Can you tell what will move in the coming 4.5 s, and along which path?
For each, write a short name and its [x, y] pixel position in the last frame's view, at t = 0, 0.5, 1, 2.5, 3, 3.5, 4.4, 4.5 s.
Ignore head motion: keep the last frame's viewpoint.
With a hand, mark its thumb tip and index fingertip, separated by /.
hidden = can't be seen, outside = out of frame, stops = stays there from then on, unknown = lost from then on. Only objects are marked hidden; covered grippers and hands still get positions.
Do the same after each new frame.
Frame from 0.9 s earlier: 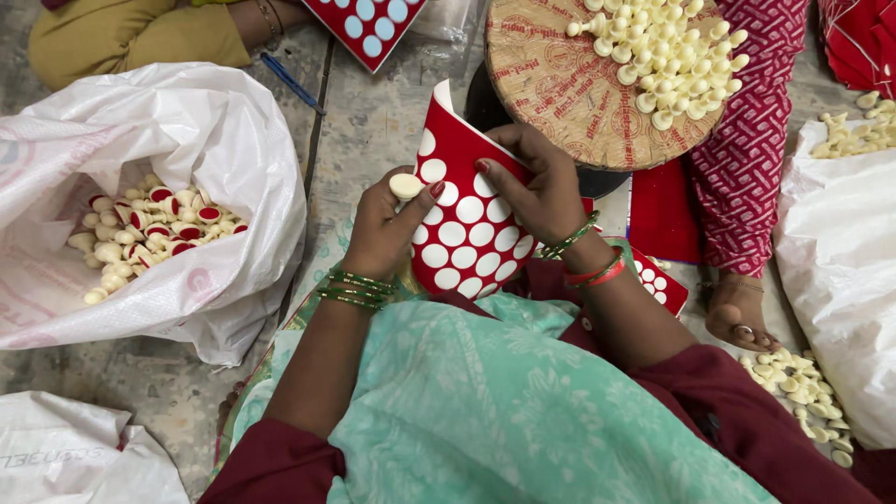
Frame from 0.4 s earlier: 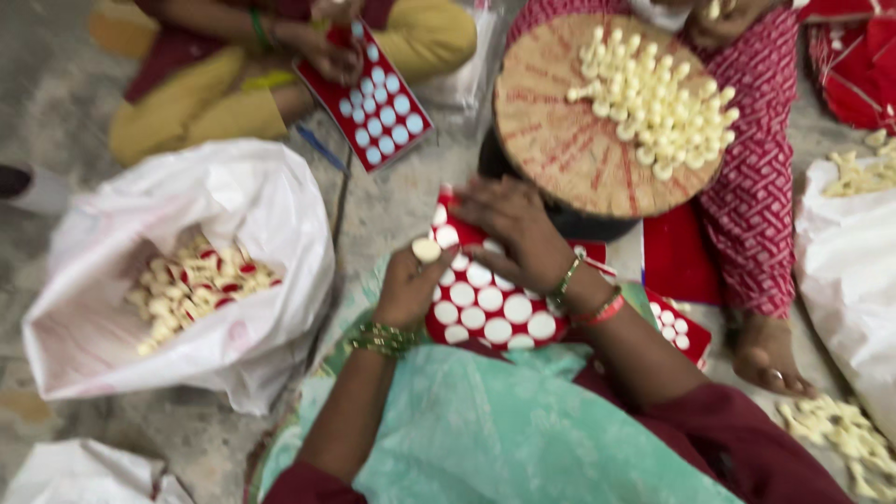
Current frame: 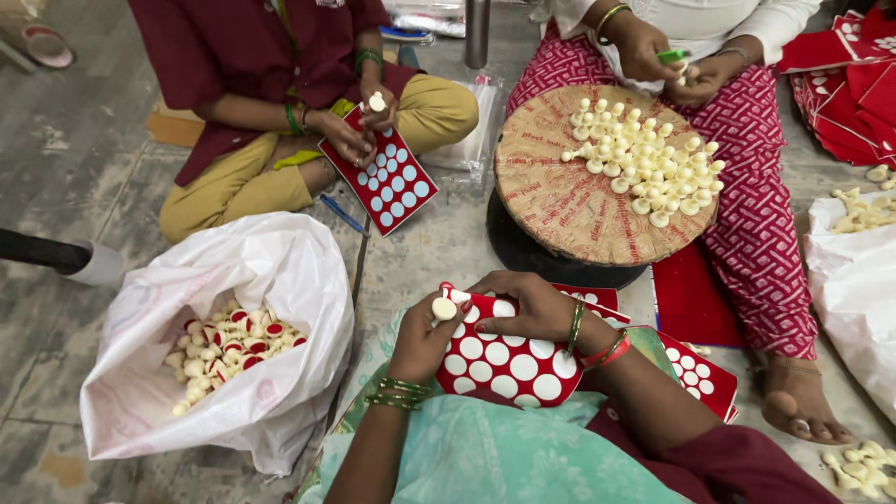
red felt sticker sheet with white circles: [504, 353] [492, 338] [481, 328] [496, 346] stops
cream plastic chess piece: [444, 309] [438, 306] [434, 308] [451, 317] [462, 315] stops
left hand: [465, 309]/[465, 306] [458, 297]/[454, 291] [450, 300]/[445, 281] [463, 310]/[459, 297] [469, 315]/[470, 296] [469, 320]/[476, 296] [465, 321]/[470, 297] [460, 319]/[464, 294]
right hand: [482, 331]/[469, 301] [480, 310]/[480, 272] [471, 311]/[473, 268] [484, 301]/[479, 294] [491, 296]/[492, 287] [476, 320]/[480, 313] [477, 324]/[474, 317] [479, 331]/[473, 320]

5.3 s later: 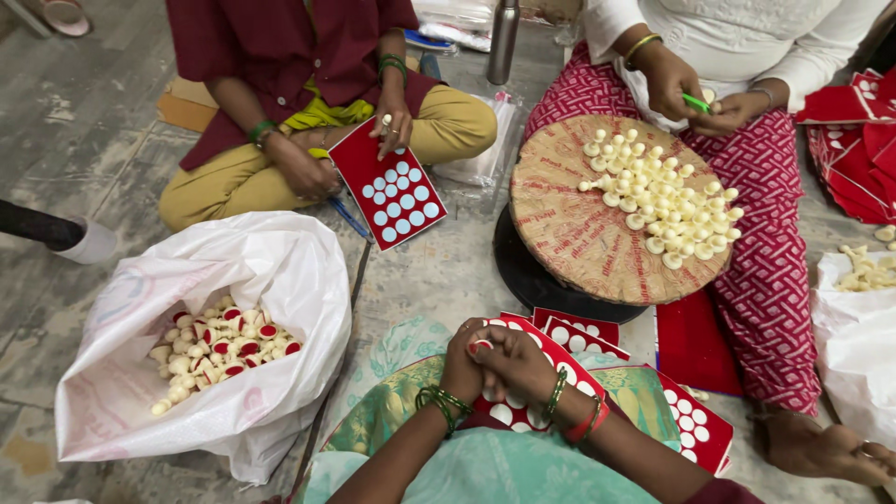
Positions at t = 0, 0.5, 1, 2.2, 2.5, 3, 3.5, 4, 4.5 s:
red felt sticker sheet with white circles: [525, 385] [525, 385] [525, 385] [496, 330] [521, 334] [487, 304] [506, 321] [511, 339] [518, 350]
cream plastic chess piece: [480, 346] [468, 310] [339, 294] hidden hidden hidden hidden hidden hidden
left hand: [488, 342]/[496, 338] [478, 325]/[477, 331] [487, 321]/[486, 310] [405, 289]/[427, 282] [440, 294]/[479, 311] [413, 292]/[427, 272] [454, 301]/[448, 271] [457, 290]/[452, 270] [445, 280]/[444, 269]
right hand: [474, 347]/[468, 348] [469, 288]/[457, 310] [332, 265]/[330, 299] [526, 310]/[531, 289] [530, 303]/[535, 282] [520, 336]/[515, 322] [532, 296]/[532, 279] [536, 297]/[532, 279] [543, 296]/[537, 278]

